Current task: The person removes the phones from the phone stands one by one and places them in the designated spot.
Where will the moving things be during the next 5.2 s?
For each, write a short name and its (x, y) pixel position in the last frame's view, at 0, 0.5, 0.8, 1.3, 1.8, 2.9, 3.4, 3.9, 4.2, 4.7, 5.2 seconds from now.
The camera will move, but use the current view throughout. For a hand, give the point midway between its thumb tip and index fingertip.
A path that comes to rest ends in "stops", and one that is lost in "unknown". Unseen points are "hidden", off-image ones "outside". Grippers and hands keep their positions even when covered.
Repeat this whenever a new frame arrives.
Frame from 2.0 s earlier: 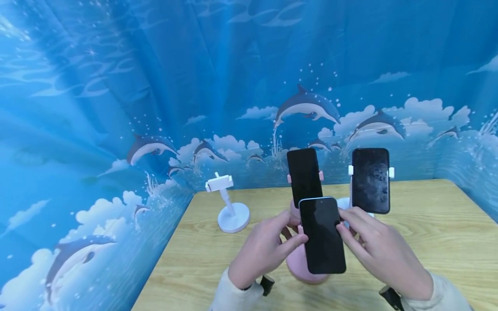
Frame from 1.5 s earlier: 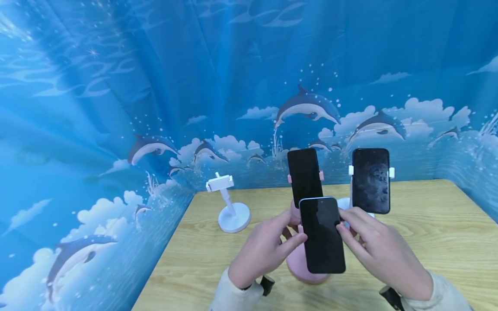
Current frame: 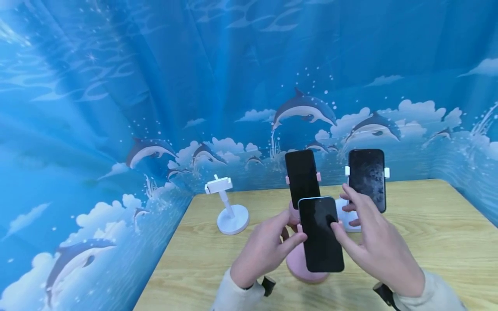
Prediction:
black phone with light blue edge: (321, 234) (321, 234) (320, 236) (320, 235) (321, 238) (323, 241) (323, 244) (320, 239) (320, 239) (323, 240) (358, 246)
right hand: (335, 208) (309, 203) (299, 203) (297, 208) (299, 209) (302, 212) (300, 214) (299, 215) (300, 216) (306, 219) (342, 225)

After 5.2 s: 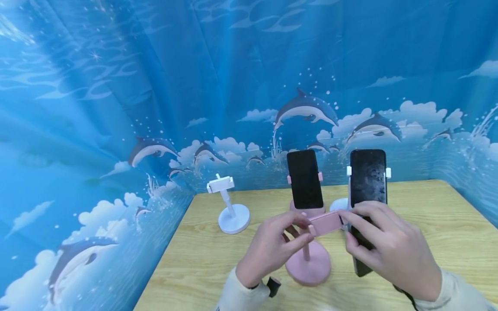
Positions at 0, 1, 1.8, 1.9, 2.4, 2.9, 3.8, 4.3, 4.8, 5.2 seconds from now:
black phone with light blue edge: (361, 244) (436, 256) (435, 262) (436, 263) (439, 262) (444, 262) stops
pink phone stand: (307, 251) (307, 250) (309, 249) (309, 249) (310, 249) (308, 249) (308, 249) (308, 250) (302, 250) (281, 240)
left hand: (313, 231) (313, 230) (313, 231) (313, 230) (313, 230) (312, 230) (314, 227) (316, 222) (299, 220) (274, 206)
right hand: (345, 224) (406, 232) (407, 236) (409, 235) (373, 228) (332, 203) (330, 213) (328, 214) (334, 212) (338, 212)

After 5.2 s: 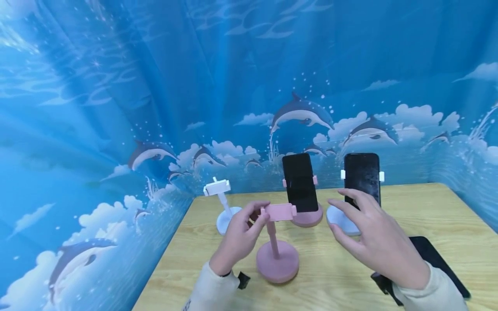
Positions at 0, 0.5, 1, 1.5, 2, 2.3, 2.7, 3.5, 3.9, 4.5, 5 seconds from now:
pink phone stand: (275, 243) (262, 214) (262, 204) stops
black phone: (300, 182) (300, 182) (300, 182) (300, 182) (300, 182) (300, 182) (300, 184) (305, 210) (308, 228) (303, 233) (303, 233)
pink phone stand: (303, 212) (303, 212) (303, 212) (303, 212) (303, 212) (303, 212) (303, 212) (299, 238) (302, 259) (296, 254) (296, 253)
left hand: (268, 209) (252, 190) (250, 179) (249, 188) (287, 202) (290, 198) (293, 200) (295, 232) (296, 254) (283, 242) (289, 241)
right hand: (329, 215) (327, 217) (327, 217) (326, 216) (323, 218) (324, 220) (321, 222) (324, 220) (325, 222) (321, 230) (319, 229)

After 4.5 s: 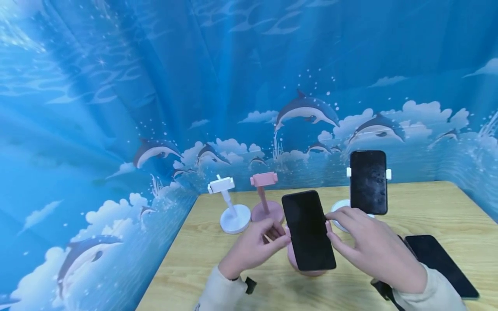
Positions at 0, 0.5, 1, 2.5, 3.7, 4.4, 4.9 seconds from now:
left hand: (288, 240) (294, 239) (288, 226) (290, 234) (289, 229) (290, 230) (290, 235)
right hand: (326, 228) (324, 228) (322, 226) (322, 235) (326, 235) (325, 234) (316, 197)

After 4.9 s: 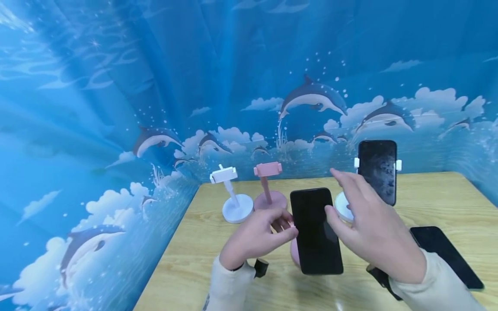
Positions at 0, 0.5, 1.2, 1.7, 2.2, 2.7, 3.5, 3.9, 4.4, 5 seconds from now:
black phone: (316, 231) (316, 232) (315, 233) (317, 234) (324, 239) (322, 236) (322, 238) (321, 240) (321, 242) (324, 247)
left hand: (296, 229) (298, 232) (298, 230) (299, 231) (306, 236) (300, 233) (304, 236) (303, 238) (305, 235) (307, 237)
right hand: (325, 190) (295, 198) (288, 204) (289, 204) (299, 208) (296, 204) (296, 206) (295, 208) (297, 208) (300, 214)

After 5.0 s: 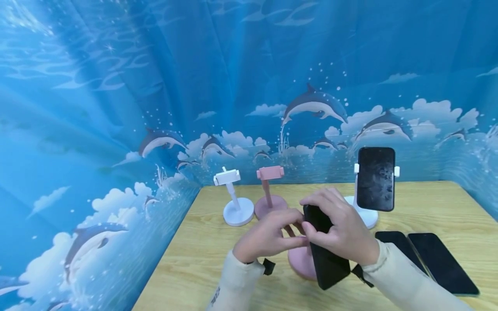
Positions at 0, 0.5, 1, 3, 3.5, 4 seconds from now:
black phone: (325, 245) (378, 257) (484, 257) hidden (478, 261) (478, 261)
right hand: (302, 214) (360, 228) (444, 218) unknown

